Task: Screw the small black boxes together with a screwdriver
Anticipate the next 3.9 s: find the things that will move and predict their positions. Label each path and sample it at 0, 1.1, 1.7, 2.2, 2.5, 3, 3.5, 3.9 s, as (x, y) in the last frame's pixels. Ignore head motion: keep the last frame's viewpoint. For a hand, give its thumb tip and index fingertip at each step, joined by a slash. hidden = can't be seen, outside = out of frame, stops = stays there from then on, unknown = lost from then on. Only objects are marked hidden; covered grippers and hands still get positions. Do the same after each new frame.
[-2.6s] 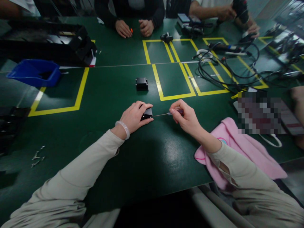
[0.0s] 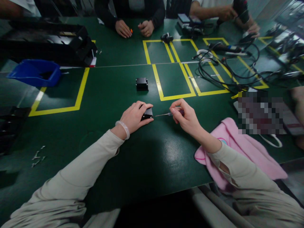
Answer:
purple-handled screwdriver: (169, 114) (169, 114) (145, 107) (146, 105) (145, 108) (147, 109) (149, 105) (148, 105)
left hand: (152, 119)/(151, 106) (153, 120)/(153, 105) (149, 121)/(151, 113) (148, 123)/(150, 108) (146, 121)/(142, 118) (147, 119)/(144, 120) stops
right hand: (170, 110)/(172, 111) (169, 109)/(174, 113) (139, 105)/(142, 102) (140, 102)/(144, 102) (141, 104)/(142, 104) (144, 106)/(140, 104) (141, 104)/(147, 108) (140, 107)/(146, 112)

